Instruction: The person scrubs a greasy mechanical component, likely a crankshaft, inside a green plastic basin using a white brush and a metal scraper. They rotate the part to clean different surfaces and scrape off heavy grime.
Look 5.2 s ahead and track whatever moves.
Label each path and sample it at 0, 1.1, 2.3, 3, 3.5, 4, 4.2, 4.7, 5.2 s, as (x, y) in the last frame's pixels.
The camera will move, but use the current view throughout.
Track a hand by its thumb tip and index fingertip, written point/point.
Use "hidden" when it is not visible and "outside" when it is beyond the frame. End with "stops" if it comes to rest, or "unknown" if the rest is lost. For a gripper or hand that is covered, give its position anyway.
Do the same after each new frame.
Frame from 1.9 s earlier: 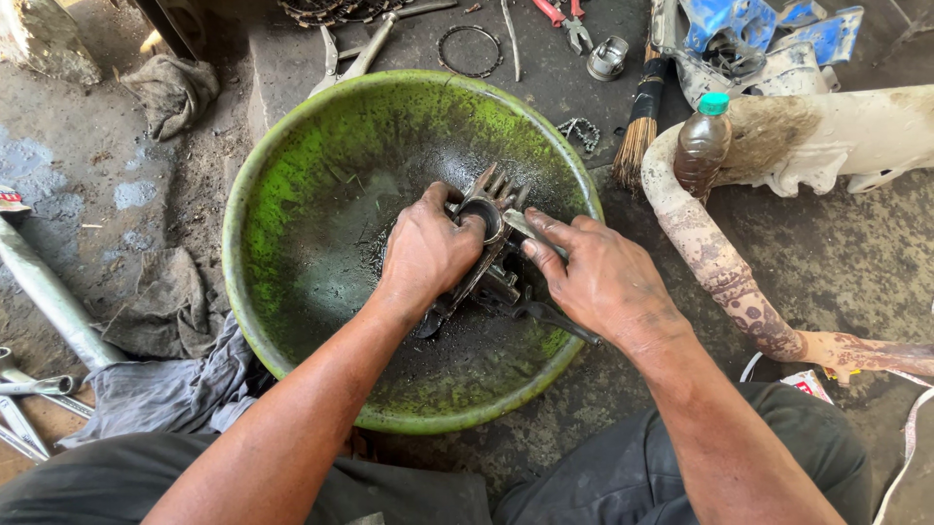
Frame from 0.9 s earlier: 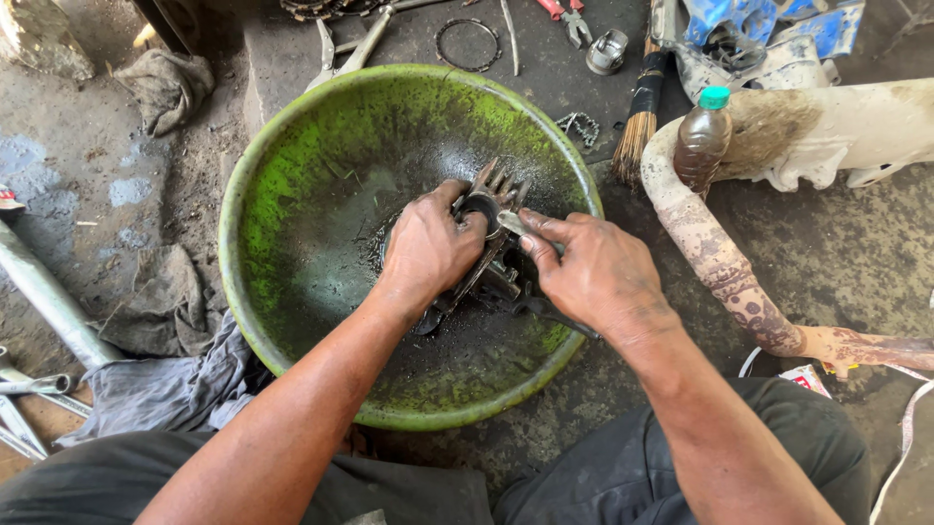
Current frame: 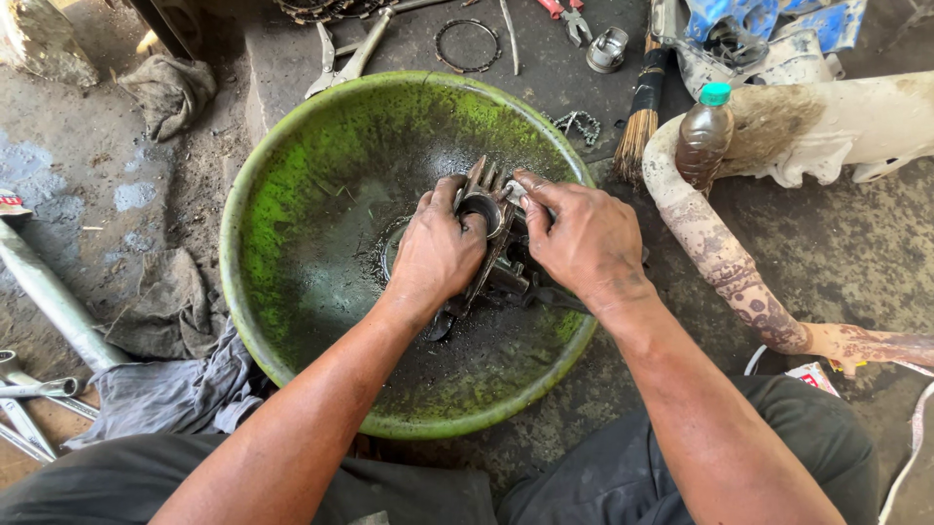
flat metal scraper blade: (520, 195) (512, 187) (512, 209) (512, 189) (519, 198) (515, 217) (520, 185) (514, 224) (523, 194)
right hand: (529, 204)/(516, 178) (519, 198)/(517, 173) (518, 218)/(520, 204) (526, 196)/(522, 175) (527, 207)/(527, 188) (520, 219)/(534, 204) (529, 200)/(539, 187) (525, 234)/(540, 227) (527, 208)/(529, 192)

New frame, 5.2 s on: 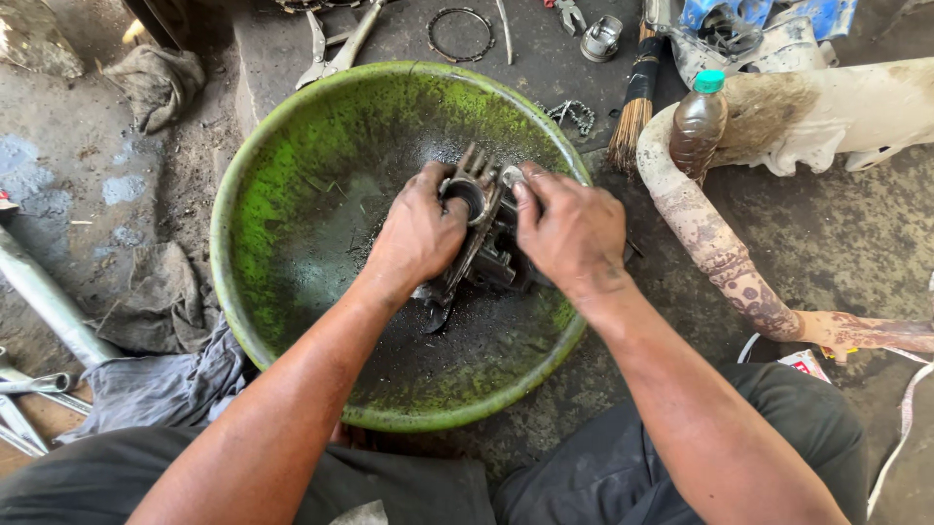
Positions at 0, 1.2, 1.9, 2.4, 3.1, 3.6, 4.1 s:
greasy finned engine part: (474, 233) (454, 228) (469, 229) (462, 226) (457, 227) (455, 220) (457, 229)
flat metal scraper blade: (512, 178) (484, 218) (502, 171) (486, 205) hidden hidden (459, 276)
left hand: (450, 198)/(446, 170) (433, 186)/(429, 168) (458, 172)/(443, 143) (446, 160)/(441, 153) (440, 155)/(435, 158) stops
right hand: (516, 192)/(519, 175) (492, 216)/(500, 219) (513, 167)/(527, 191) (493, 198)/(510, 215) (489, 200)/(495, 218) (477, 230)/(480, 246) (470, 260)/(490, 282)

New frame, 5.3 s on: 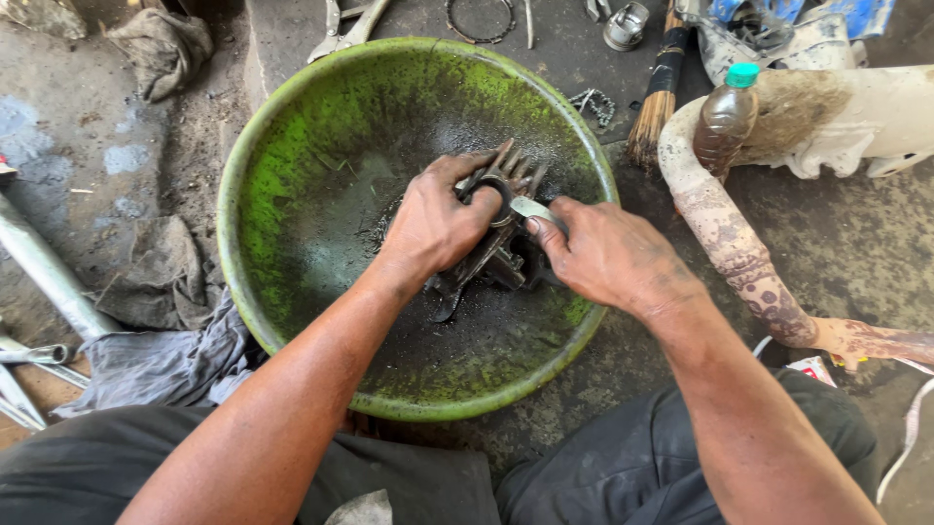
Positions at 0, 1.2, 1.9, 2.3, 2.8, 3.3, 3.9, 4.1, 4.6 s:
flat metal scraper blade: (536, 213) (528, 206) (604, 181) (546, 182) (527, 184) (522, 195) (518, 188) (524, 207) (526, 189)
left hand: (487, 190)/(486, 153) (486, 196)/(486, 154) (468, 208)/(487, 165) (465, 204)/(484, 167) (462, 205)/(484, 169) (463, 198)/(483, 163) (464, 204)/(480, 174) (461, 201)/(478, 171) (468, 203)/(488, 171)
right hand: (537, 222)/(559, 222) (535, 214)/(559, 234) (584, 201)/(596, 200) (550, 197)/(545, 169) (533, 185)/(522, 175) (532, 206)/(517, 197) (525, 196)/(517, 183) (527, 218)/(522, 208) (549, 197)/(526, 178)

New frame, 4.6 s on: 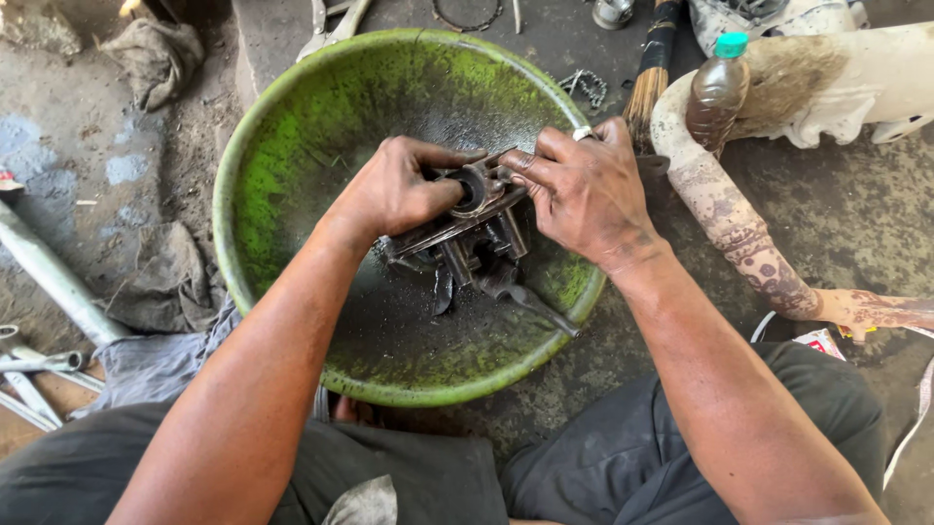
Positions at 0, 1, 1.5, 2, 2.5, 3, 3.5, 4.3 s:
flat metal scraper blade: (508, 174) (511, 182) (510, 176) (515, 179) (511, 173) (508, 178) (610, 180) (580, 151)
left hand: (450, 191)/(469, 158) (451, 196)/(466, 163) (453, 191)/(467, 159) (452, 187)/(462, 158) (453, 189)/(463, 159) (452, 196)/(465, 159) (447, 204)/(467, 169) (472, 251)/(506, 175)
right hand: (531, 181)/(507, 162) (524, 188)/(510, 171) (523, 194)/(507, 167) (518, 187)/(517, 171) (517, 182)/(515, 166) (509, 181)/(508, 163) (615, 134)/(605, 101) (556, 185)/(548, 175)

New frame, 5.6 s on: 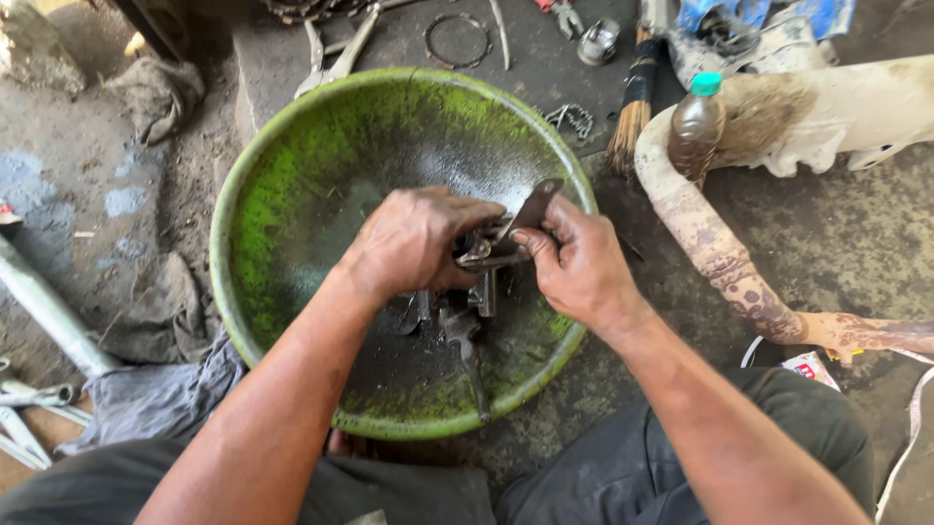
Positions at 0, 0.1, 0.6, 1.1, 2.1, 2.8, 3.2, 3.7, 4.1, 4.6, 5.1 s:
greasy finned engine part: (476, 260) (476, 256) (476, 263) (478, 261) (474, 264) (475, 264) (476, 267) (476, 276) (479, 280) (473, 278) (469, 277)
flat metal scraper blade: (530, 213) (571, 175) (550, 200) (543, 209) (574, 168) (599, 159) (531, 243) (539, 220) (520, 253) (536, 241) (508, 294)
left hand: (470, 278)/(499, 202) (468, 282)/(496, 206) (468, 278)/(495, 205) (471, 276)/(498, 204) (468, 282)/(494, 209) (470, 282)/(495, 210) (477, 285)/(494, 216) (479, 292)/(498, 222) (483, 292)/(505, 242) (473, 300)/(500, 236) (471, 291)/(495, 233)
right hand: (538, 226)/(544, 228) (549, 207)/(542, 189) (541, 215)/(529, 194) (543, 227)/(543, 197) (543, 201)/(537, 192) (665, 59)/(589, 121) (631, 98)/(578, 166) (647, 69)/(588, 151) (610, 93)/(572, 162) (635, 127)/(581, 181) (533, 175)/(513, 235)

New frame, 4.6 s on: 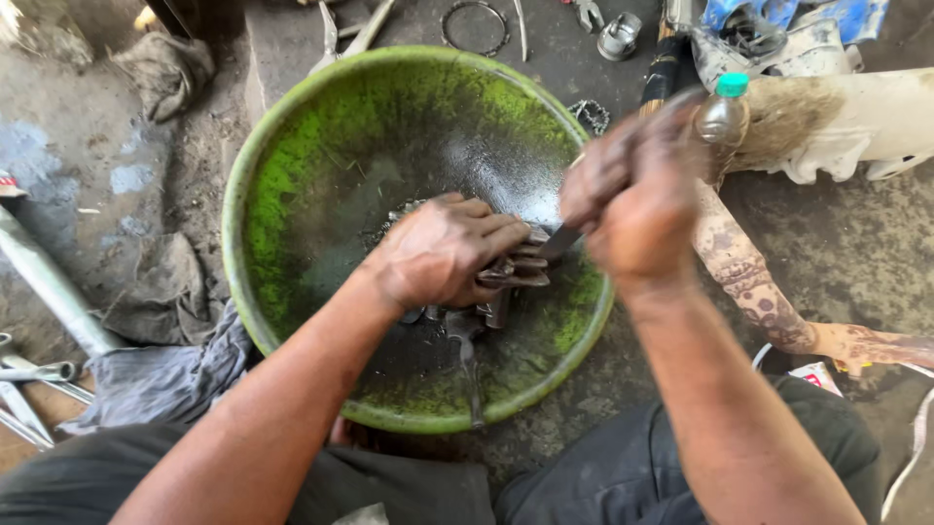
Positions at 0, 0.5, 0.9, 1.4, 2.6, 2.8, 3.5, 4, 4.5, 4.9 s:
flat metal scraper blade: (563, 239) (533, 293) (557, 260) (559, 255) (581, 242) (574, 242) (552, 247) (568, 230) (541, 253) hidden
right hand: (675, 124)/(613, 178) (565, 171)/(539, 232) (646, 135)/(594, 190) (682, 120)/(633, 184) (691, 138)/(633, 196) (695, 132)/(642, 181) (665, 128)/(602, 193) (688, 122)/(623, 194) (652, 136)/(589, 206) (669, 179)/(613, 226)

